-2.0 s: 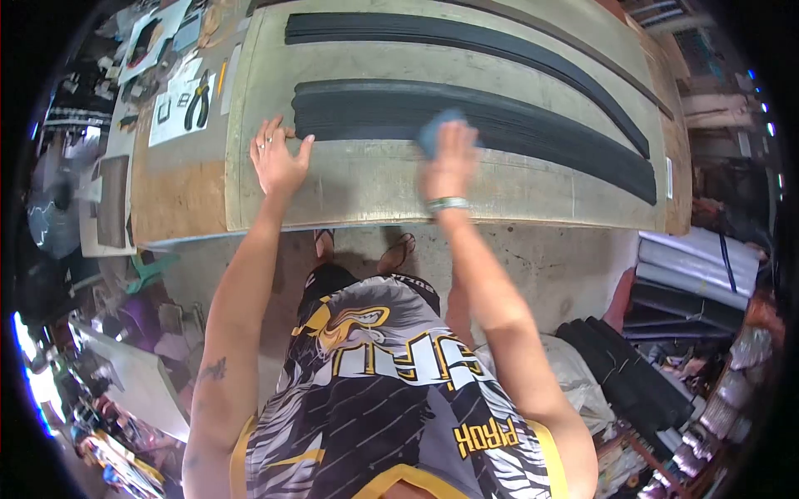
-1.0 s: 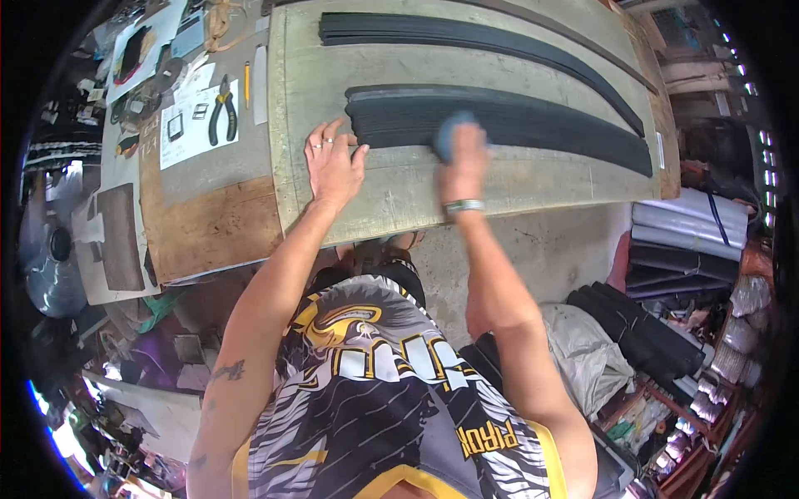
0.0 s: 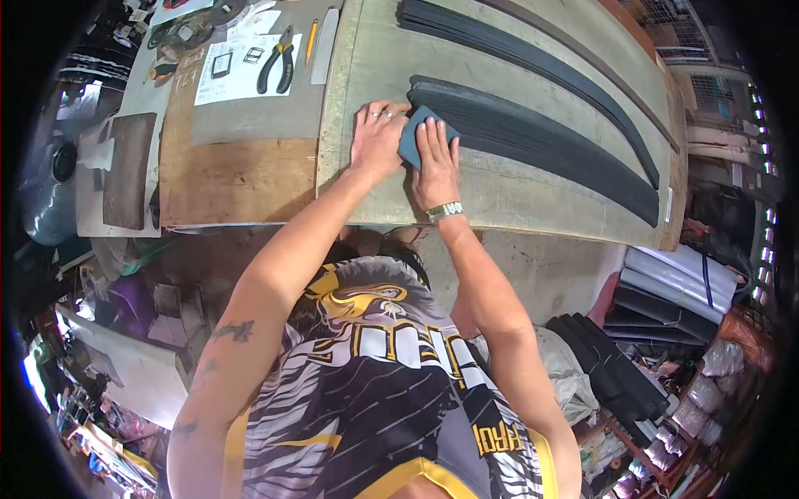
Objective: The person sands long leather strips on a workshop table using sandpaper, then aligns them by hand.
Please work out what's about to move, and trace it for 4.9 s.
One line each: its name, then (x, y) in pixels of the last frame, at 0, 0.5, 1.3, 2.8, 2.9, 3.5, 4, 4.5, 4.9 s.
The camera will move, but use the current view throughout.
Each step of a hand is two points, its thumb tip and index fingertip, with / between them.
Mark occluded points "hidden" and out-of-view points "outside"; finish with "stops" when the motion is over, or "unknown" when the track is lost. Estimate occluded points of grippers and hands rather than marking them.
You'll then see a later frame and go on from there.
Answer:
bundle of long black leather strips: (549, 141) (550, 143) (557, 149) (564, 158) (562, 156) (549, 154) (558, 183) (555, 228) (556, 251)
blue and red sandpaper square: (424, 137) (429, 138) (596, 188) (508, 65) stops
left hand: (414, 138)/(406, 126) (416, 138)/(406, 128) (417, 125)/(408, 113) (462, 210)/(466, 158) (455, 213)/(455, 163) (464, 275)/(474, 213) (534, 277)/(542, 263) (541, 315)/(563, 304) (581, 269)/(601, 266)
right hand: (422, 169)/(421, 123) (435, 169)/(431, 126) (587, 195)/(600, 188) (502, 177)/(504, 183) (502, 178)/(503, 184) (485, 172)/(522, 192) (511, 269)/(539, 264) (516, 336)/(538, 328) (522, 361)/(542, 354)

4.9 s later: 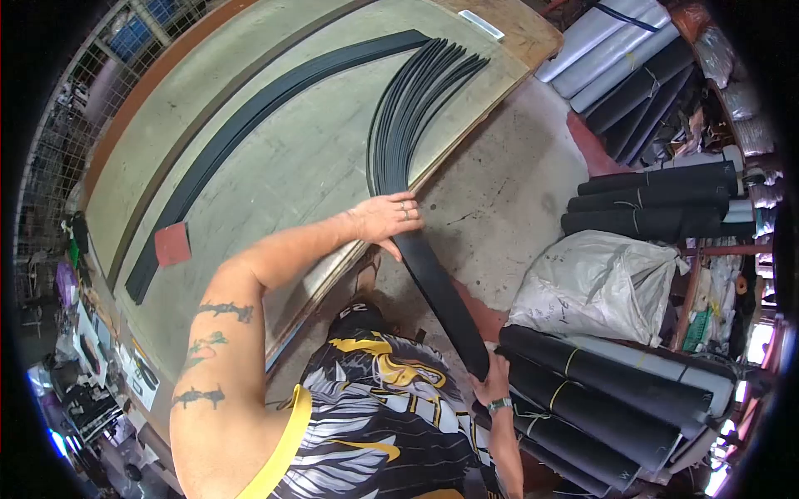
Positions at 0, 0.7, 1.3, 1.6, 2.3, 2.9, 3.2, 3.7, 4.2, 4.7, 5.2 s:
bundle of long black leather strips: (409, 240) (460, 213) (400, 224) (284, 174) (266, 197) (265, 207) (240, 244) (201, 296) (182, 337) (314, 167) (314, 167)
blue and red sandpaper square: (172, 243) (172, 243) (172, 243) (172, 243) (172, 243) (172, 243) (172, 243) (172, 243) (169, 246) (164, 262) (189, 312)
left hand: (396, 264)/(423, 224) (416, 152)/(437, 120) (304, 271)/(268, 240) (219, 314)/(186, 315) (279, 213)/(236, 196) (268, 226)/(228, 217) (214, 345)/(182, 346) (203, 371)/(169, 367) (163, 396)/(163, 363) (159, 416)/(153, 376) (172, 320)/(175, 315)
right hand: (470, 378)/(489, 351) (493, 424)/(517, 408) (577, 253)/(574, 224) (464, 106)/(439, 76) (375, 130)/(361, 94) (394, 108)/(381, 82) (394, 108)/(380, 83) (227, 215)/(211, 185) (179, 263)/(158, 231) (151, 259)/(162, 260) (178, 291)/(176, 309)

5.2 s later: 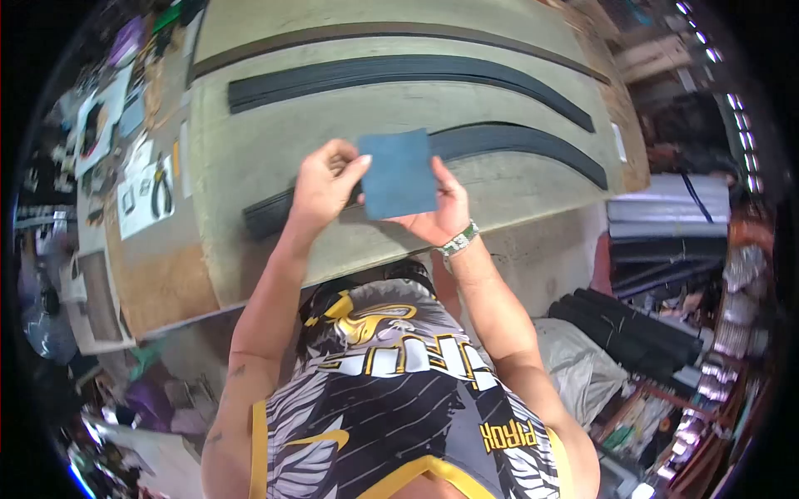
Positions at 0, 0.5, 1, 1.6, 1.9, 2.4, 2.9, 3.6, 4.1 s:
blue and red sandpaper square: (397, 173) (477, 158) (490, 157) (496, 143) (515, 137) (544, 137) (601, 173) (548, 136) (567, 146)
left hand: (365, 162)/(360, 160) (462, 159)/(456, 162) (479, 155)/(474, 158) (485, 142)/(479, 144) (506, 135)/(498, 137) (538, 132)/(532, 138) (506, 155)/(495, 118) stops
right hand: (438, 151)/(377, 156) (546, 180)/(529, 120) (528, 159)/(559, 117) (533, 166)/(566, 122) (541, 167)/(565, 120) (535, 162)/(547, 126) (591, 167)/(599, 162) (540, 151)/(547, 132) (558, 156)/(564, 140)

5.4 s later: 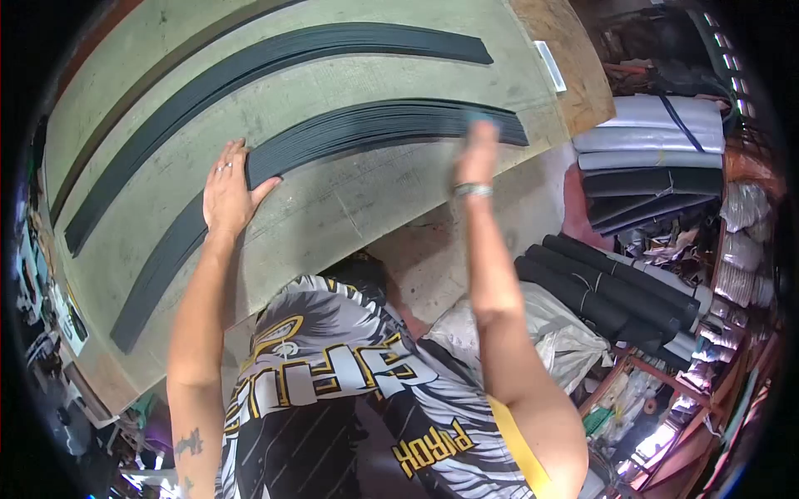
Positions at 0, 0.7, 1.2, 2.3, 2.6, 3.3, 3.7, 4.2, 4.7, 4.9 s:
bundle of long black leather strips: (300, 143) (297, 144) (289, 149) (281, 153) (285, 151) (278, 147) (278, 145) (278, 148) (280, 152) (280, 154)
blue and red sandpaper square: (482, 126) (539, 139) (519, 139) (508, 131) (458, 129) (523, 132) (527, 132) (493, 123) (450, 130) (529, 133)
left hand: (277, 178)/(246, 146) (275, 174)/(247, 141) (416, 130)/(399, 89) stops
right hand: (468, 133)/(470, 118) (539, 135)/(542, 133) (496, 136)/(517, 128) (483, 138)/(499, 125) (445, 143)/(464, 124) (505, 127)/(522, 122) (510, 125)/(527, 123) (475, 125)/(495, 115) (429, 145)/(450, 120) (514, 130)/(530, 125)

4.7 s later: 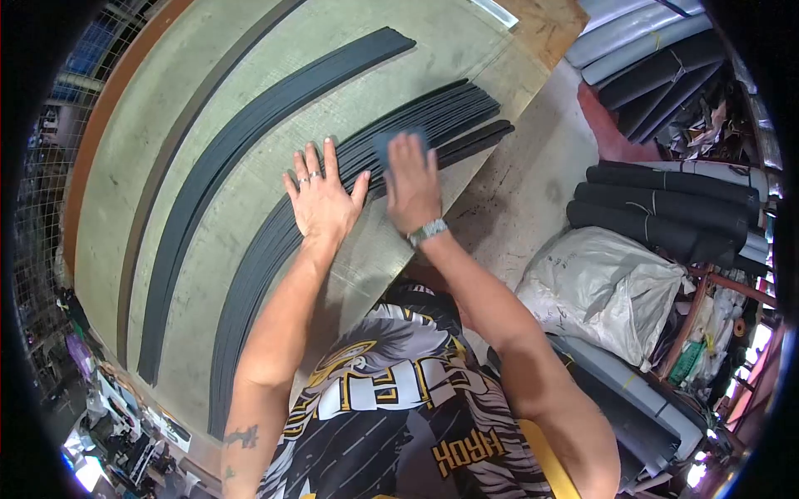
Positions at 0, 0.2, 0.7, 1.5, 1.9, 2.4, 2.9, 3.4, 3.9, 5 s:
bundle of long black leather strips: (285, 222) (286, 224) (285, 225) (287, 223) (284, 227) (286, 225) (286, 222) (285, 222) (286, 221) (275, 238)
blue and red sandpaper square: (401, 150) (495, 98) (473, 98) (484, 93) (495, 94) (453, 100) (411, 120) (397, 130) (447, 107) (421, 131)
left hand: (362, 175)/(324, 141) (361, 174)/(323, 140) (363, 174)/(325, 139) (361, 176)/(323, 142) (359, 174)/(320, 143) (361, 176)/(323, 141) (362, 178)/(323, 140) (363, 177)/(323, 140) (361, 175)/(322, 138) (273, 281)/(221, 267)
right hand: (388, 176)/(394, 141) (476, 104)/(493, 88) (449, 111)/(464, 91) (470, 103)/(485, 91) (483, 108)/(496, 94) (439, 122)/(447, 98) (397, 146)/(411, 115) (390, 160)/(399, 128) (434, 131)/(443, 105) (442, 123)/(423, 117)

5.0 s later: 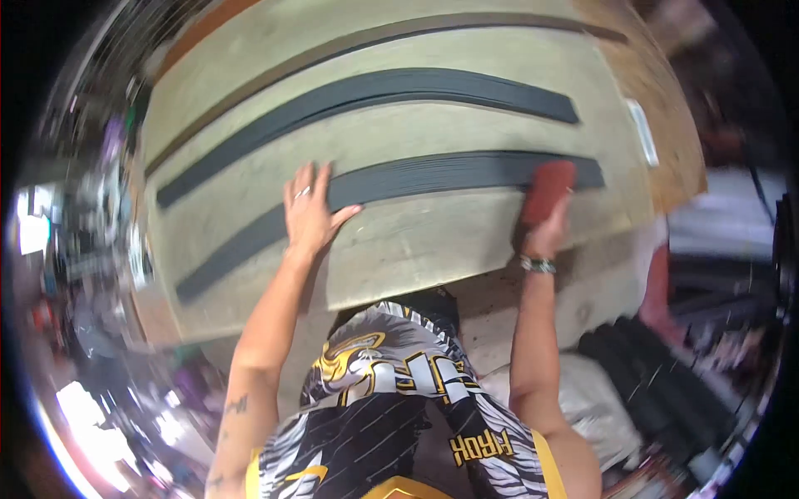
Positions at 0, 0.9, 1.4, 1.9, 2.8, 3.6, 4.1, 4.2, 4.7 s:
bundle of long black leather strips: (387, 180) (290, 214) (252, 239) (233, 253) (244, 244) (321, 200) (388, 176) (377, 179) (297, 212)
blue and red sandpaper square: (548, 191) (217, 255) (288, 207) (450, 165) (215, 264) (344, 187) (325, 201) (375, 183) (360, 175)
left hand: (356, 209)/(325, 165) (222, 276)/(195, 260) stops
right hand: (568, 197)/(555, 182) (226, 271)/(212, 254) (285, 225)/(282, 204) (439, 167)/(452, 151) (224, 283)/(209, 268) (342, 214)/(335, 189) (338, 216)/(331, 194) (379, 211)/(371, 187) (358, 199)/(358, 173)

